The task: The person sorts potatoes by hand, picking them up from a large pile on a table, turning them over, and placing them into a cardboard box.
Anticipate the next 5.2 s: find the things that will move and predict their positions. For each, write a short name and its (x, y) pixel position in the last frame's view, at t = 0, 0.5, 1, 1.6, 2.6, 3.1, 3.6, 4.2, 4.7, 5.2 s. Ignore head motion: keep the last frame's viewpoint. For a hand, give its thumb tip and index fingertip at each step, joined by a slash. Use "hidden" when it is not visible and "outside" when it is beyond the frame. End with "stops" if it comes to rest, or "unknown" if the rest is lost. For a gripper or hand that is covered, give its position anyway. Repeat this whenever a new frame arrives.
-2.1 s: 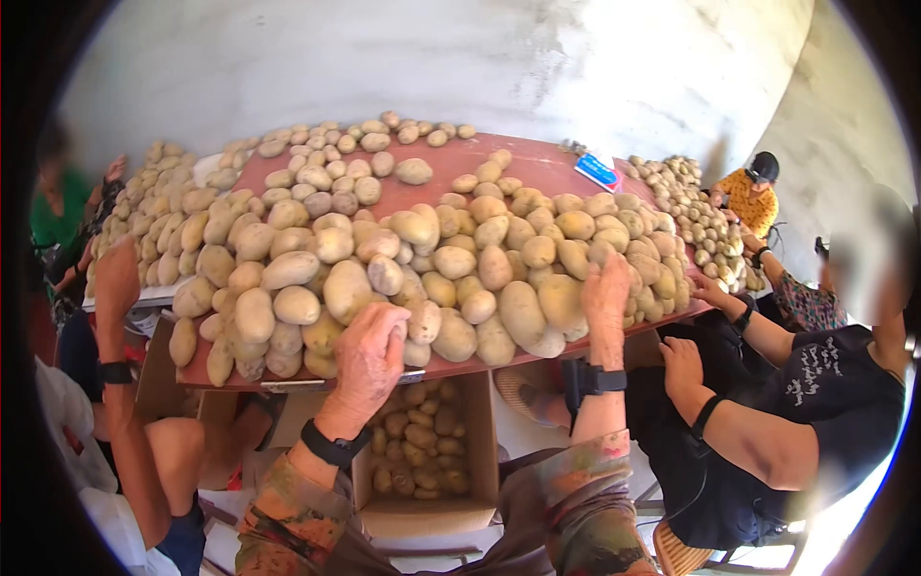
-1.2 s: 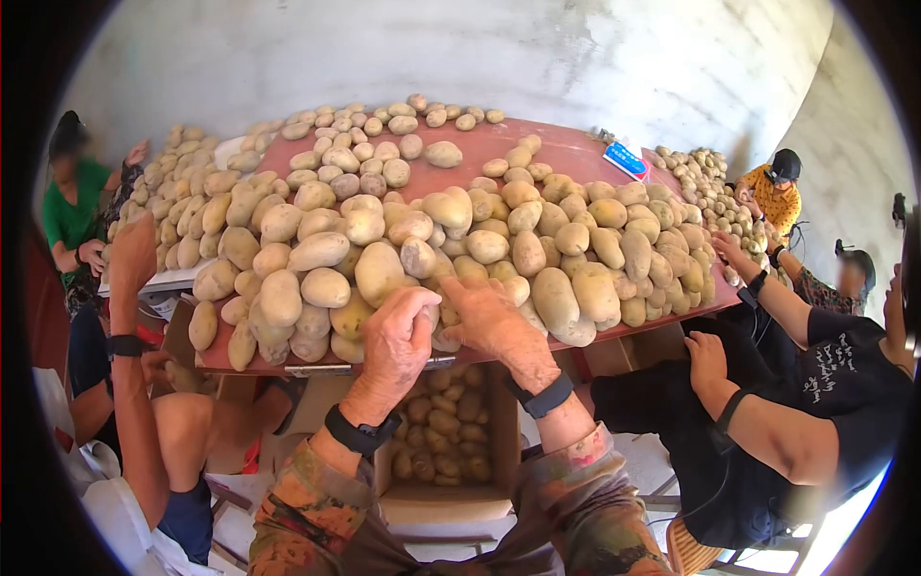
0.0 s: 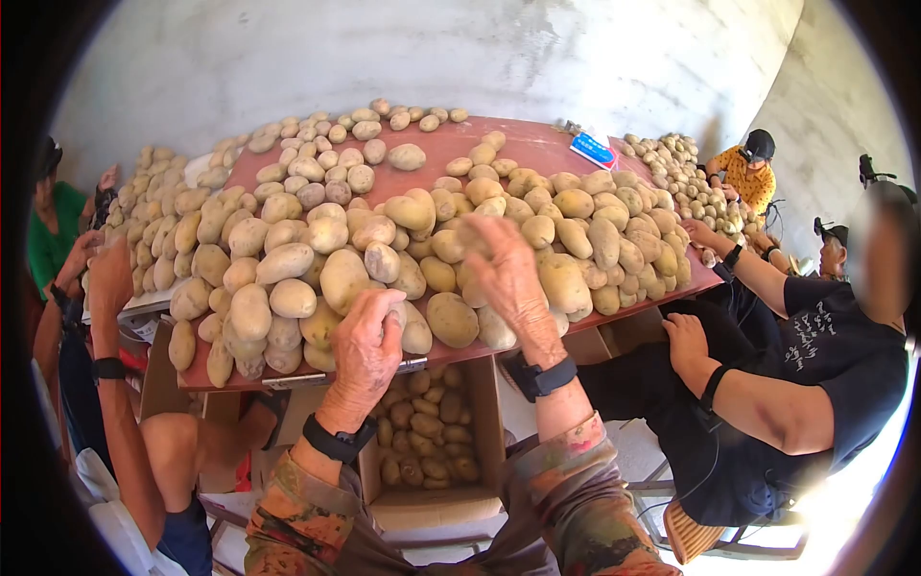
round potato with dark spots: (476, 235) (537, 231) (524, 249) stops
pale pinkish potato: hidden (475, 289) (475, 289) (475, 289) (473, 275) (459, 281) (443, 282) (475, 250) (507, 219) (507, 219)
left hand: (388, 315)/(397, 296) (393, 314)/(402, 302) (387, 313)/(398, 299) (378, 311)/(392, 295) (440, 347)/(452, 337) (441, 338)/(451, 324) (439, 331)/(441, 316) (437, 331)/(444, 324) (412, 321)/(425, 306) (418, 323)/(431, 315)
right hand: (467, 257)/(471, 220) (514, 262)/(512, 233) (455, 286)/(454, 265) (463, 255)/(468, 243) (472, 305)/(469, 290) (474, 258)/(461, 264) (459, 266)/(446, 271) (468, 254)/(466, 237) (453, 333)/(452, 300) (437, 337)/(437, 293)

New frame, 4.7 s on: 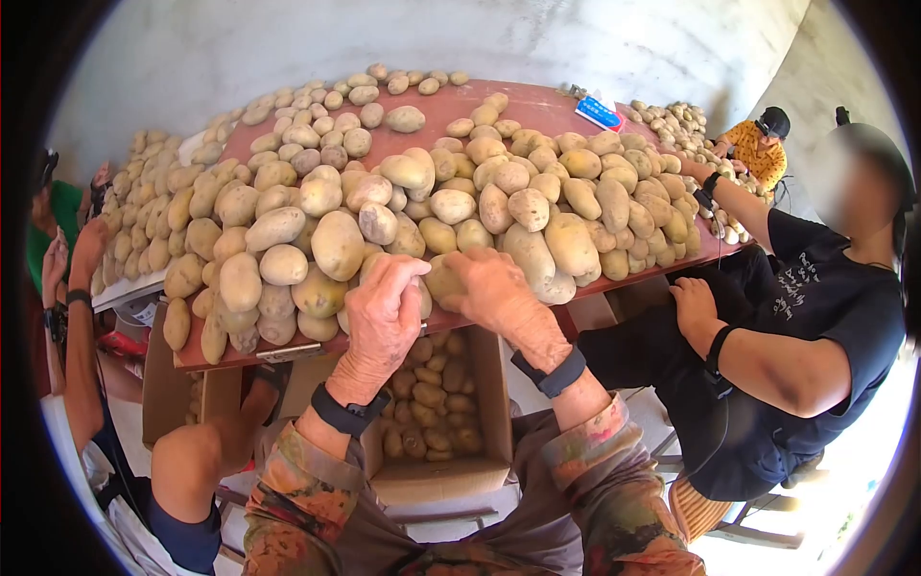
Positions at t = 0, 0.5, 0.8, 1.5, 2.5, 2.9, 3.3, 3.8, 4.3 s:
large tan potato: (446, 281) (443, 279) (465, 232) (502, 221) (458, 182) (467, 170) stops
oval tan potato: (374, 271) (374, 271) (374, 271) (374, 271) (374, 271) (374, 271) (374, 271) (374, 271) (401, 281)
left hand: (409, 283)/(422, 267) (415, 286)/(429, 277) (417, 289)/(427, 278) (426, 291)/(436, 278) (427, 300)/(435, 289) (434, 308)/(442, 296) (434, 308)/(441, 299) (426, 303)/(440, 293) (408, 311)/(414, 277)
right hand: (453, 297)/(453, 262) (438, 302)/(437, 255) (457, 260)/(475, 207) (500, 256)/(515, 201) (454, 210)/(448, 163) (471, 187)/(458, 156) (468, 201)/(463, 164) (440, 285)/(434, 268) (432, 298)/(434, 292)

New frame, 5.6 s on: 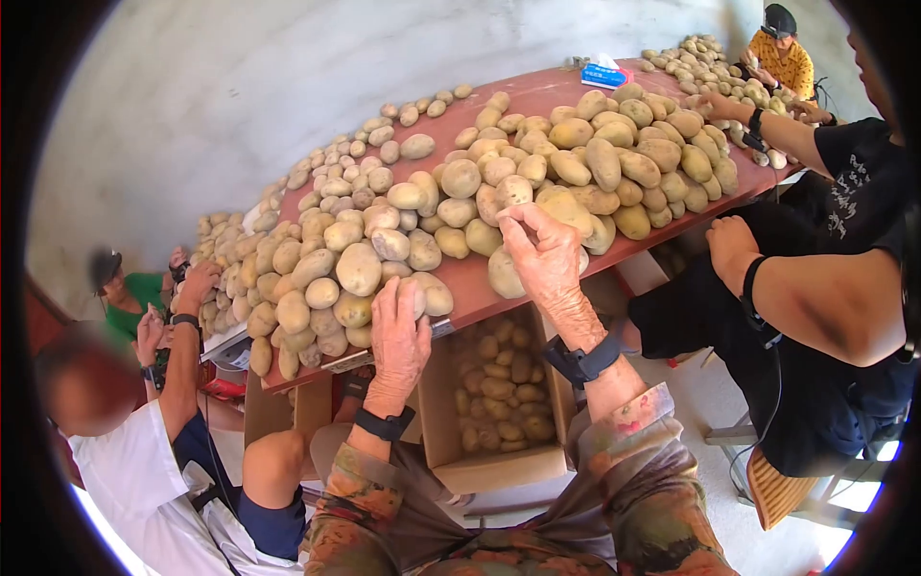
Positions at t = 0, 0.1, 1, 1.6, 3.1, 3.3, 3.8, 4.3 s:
oval tan potato: (410, 300) (410, 300) (492, 376) (488, 408) hidden hidden hidden hidden
left hand: (421, 321)/(413, 284) (423, 319)/(412, 283) (481, 367)/(497, 361) (492, 404)/(489, 393) (416, 287)/(416, 267) (385, 252)/(386, 224) (390, 258)/(398, 231) (405, 275)/(418, 258)
right hand: (503, 220)/(502, 218) (502, 218)/(502, 218) (507, 205)/(506, 209) (507, 210)/(506, 210) (525, 197)/(521, 198) (518, 201)/(514, 200) (506, 209)/(504, 207) (524, 197)/(524, 199)

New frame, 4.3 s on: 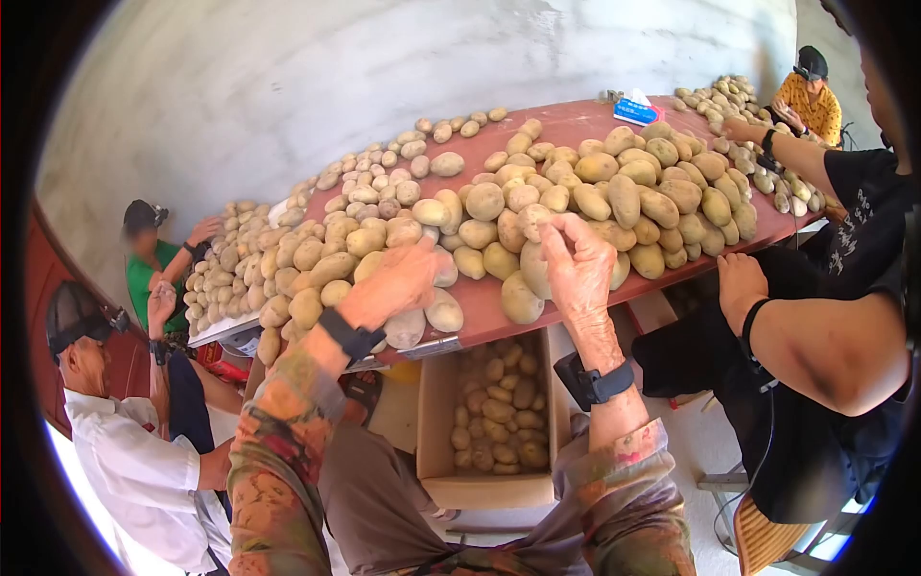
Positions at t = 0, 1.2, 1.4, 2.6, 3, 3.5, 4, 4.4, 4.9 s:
small pale yellow potato: (469, 262) (473, 265) hidden hidden (471, 276) (473, 286) (476, 297) (495, 328) hidden
left hand: (420, 288)/(435, 273) (480, 286)/(478, 256) (488, 282)/(491, 250) (472, 281)/(476, 257) (472, 295)/(478, 256) (471, 302)/(473, 262) (483, 314)/(475, 279) (503, 351)/(487, 315) (486, 423)/(494, 395)
right hand: (542, 226)/(542, 228) (558, 219)/(554, 219) (554, 220)/(551, 218) (547, 236)/(549, 234) (542, 243)/(546, 243) (529, 245)/(535, 248) (519, 253)/(524, 250) (518, 251)/(523, 251) (515, 254)/(517, 254)

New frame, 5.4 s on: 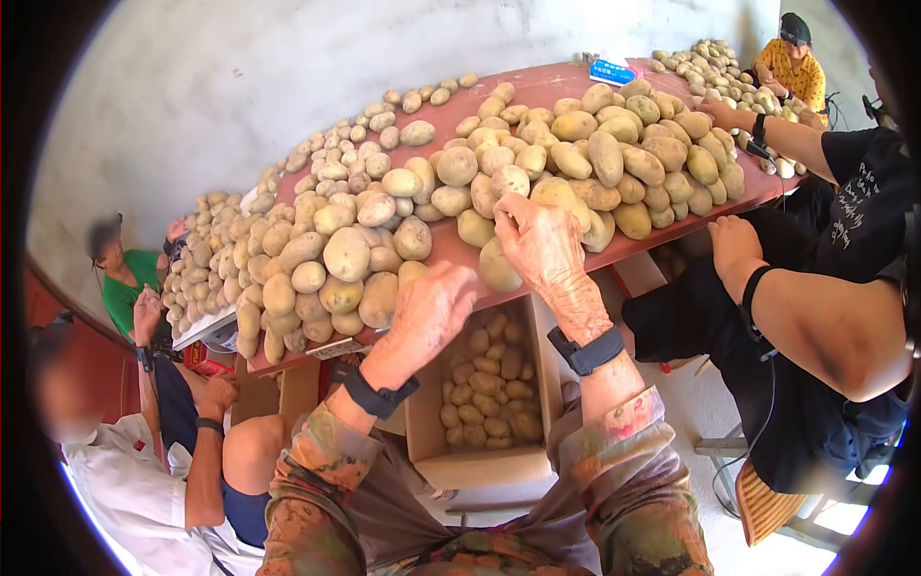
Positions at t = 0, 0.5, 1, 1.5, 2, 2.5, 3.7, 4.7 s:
small yellowish potato: (475, 228) (475, 228) (471, 247) (466, 284) (461, 333) hidden hidden hidden
oval pinkish-brown potato: (485, 196) (485, 196) (485, 196) (485, 196) (485, 196) (485, 196) (478, 245) (482, 393)
left hand: (470, 298)/(470, 280) (471, 249)/(463, 210) (468, 258)/(459, 235) (451, 271)/(448, 236) (463, 343)/(470, 315) (456, 295)/(467, 264) (472, 250)/(472, 230) (472, 402)/(487, 373)
right hand: (499, 213)/(503, 216) (508, 211)/(512, 214) (508, 215)/(518, 224) (504, 264)/(504, 254) (499, 273)/(501, 263) (497, 274)/(500, 264) (490, 273)/(495, 266) (492, 279)/(491, 265)

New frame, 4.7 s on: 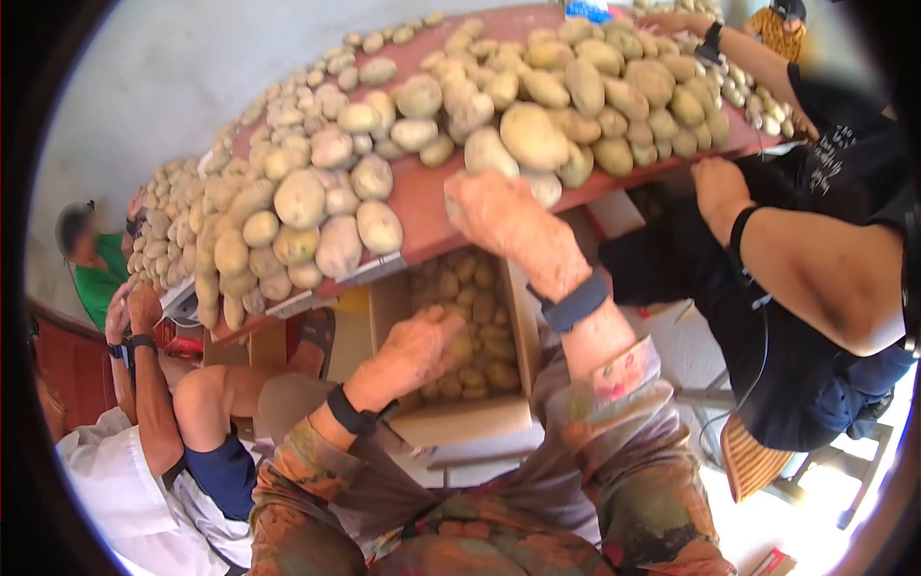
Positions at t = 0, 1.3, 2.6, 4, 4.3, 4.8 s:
large tan potato: (419, 96) (419, 96) (398, 95) (381, 207) (413, 191) (411, 216)
left hand: (445, 356)/(459, 322) (224, 188)/(230, 175) (233, 195)/(240, 183) (285, 196)/(297, 190) (300, 201)/(310, 197) (295, 210)/(305, 204)
right hand: (461, 216)/(460, 200) (394, 176)/(398, 171) (391, 110)/(398, 73) (376, 235)/(377, 177) (417, 221)/(399, 166) (413, 248)/(393, 201)

